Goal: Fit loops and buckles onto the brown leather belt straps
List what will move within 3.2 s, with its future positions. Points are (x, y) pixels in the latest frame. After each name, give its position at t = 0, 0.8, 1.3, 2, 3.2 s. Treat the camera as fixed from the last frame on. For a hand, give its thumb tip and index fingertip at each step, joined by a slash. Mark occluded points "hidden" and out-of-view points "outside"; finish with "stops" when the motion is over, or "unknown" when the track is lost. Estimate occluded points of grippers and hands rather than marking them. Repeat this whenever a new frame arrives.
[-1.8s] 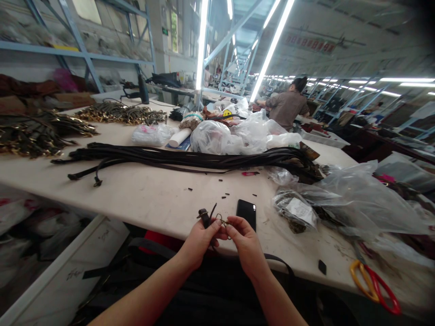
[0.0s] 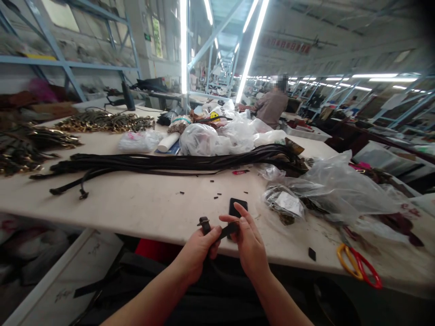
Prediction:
dark leather strap with buckle: (209, 258) (213, 267) (218, 251) (238, 269) (227, 248)
left hand: (222, 224)/(220, 238) (222, 232)/(220, 248) (222, 232)/(218, 243) (225, 237)/(229, 245) (224, 250)/(226, 247)
right hand: (242, 217)/(236, 206) (236, 226)/(235, 206) (233, 227)/(227, 214) (263, 242)/(255, 244) (237, 237)/(223, 239)

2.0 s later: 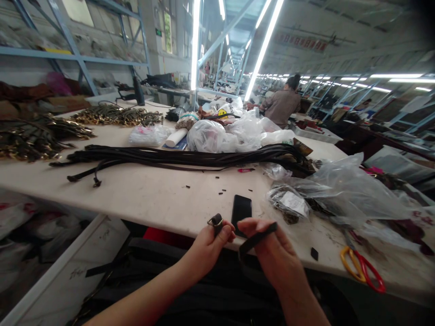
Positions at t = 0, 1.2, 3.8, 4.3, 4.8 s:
dark leather strap with buckle: (243, 255) (229, 236) outside outside outside
left hand: (232, 227)/(235, 235) (230, 239)/(231, 238) outside unknown
right hand: (269, 232)/(261, 233) (244, 226)/(230, 228) outside outside outside/(316, 321)

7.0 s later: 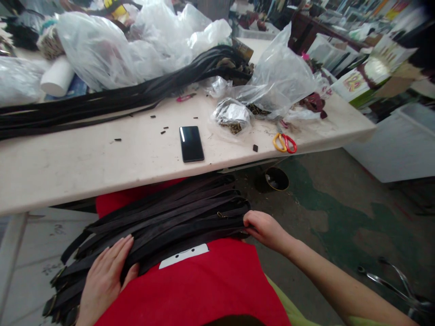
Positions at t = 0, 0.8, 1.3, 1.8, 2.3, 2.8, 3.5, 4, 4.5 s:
dark leather strap with buckle: hidden (60, 107) (92, 117) (100, 128) (140, 88) (148, 130) (139, 69) (163, 105) (191, 147)
left hand: (133, 263)/(132, 238) (5, 201)/(5, 187) (51, 135)/(53, 134) (84, 148)/(91, 151) (37, 179)/(48, 174) outside outside unknown

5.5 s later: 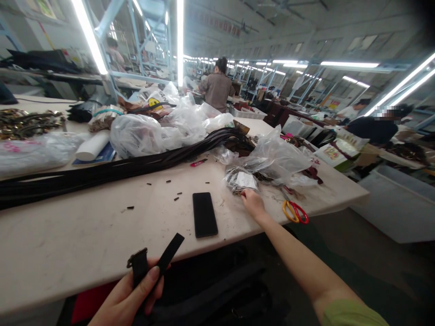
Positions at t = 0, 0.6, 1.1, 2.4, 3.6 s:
dark leather strap with buckle: (151, 285) (159, 297) outside (173, 279) (87, 284)
small metal loop: hidden (186, 244) (164, 300) hidden hidden
left hand: (159, 269)/(159, 266) (163, 277)/(163, 289) (154, 299)/(152, 316) (154, 313)/(153, 297) (177, 290)/(173, 291)
right hand: (242, 196)/(242, 195) (191, 256)/(194, 250) (185, 294)/(175, 307) (166, 302)/(166, 293) (190, 291)/(180, 274)

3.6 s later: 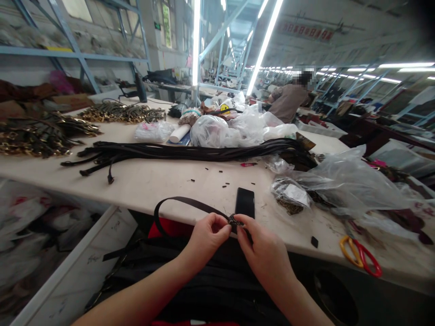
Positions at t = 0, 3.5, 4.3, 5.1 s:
dark leather strap with buckle: (184, 200) (246, 299) (246, 299) hidden
right hand: (241, 229)/(235, 218) (358, 264)/(354, 258) (369, 300)/(360, 291) (261, 218)/(257, 215)

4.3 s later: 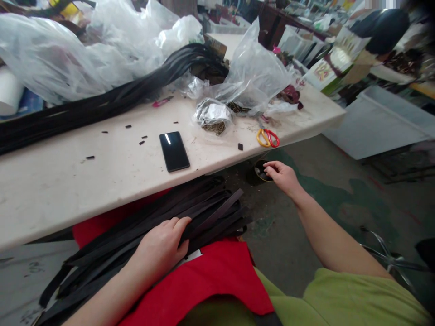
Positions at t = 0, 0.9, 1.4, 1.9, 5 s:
dark leather strap with buckle: hidden hidden (35, 142) (46, 147) (104, 177)
left hand: (183, 238)/(188, 220) outside outside (45, 178)/(56, 176) (97, 158)/(121, 168)
right hand: (268, 168)/(264, 166) (165, 161)/(167, 160) unknown

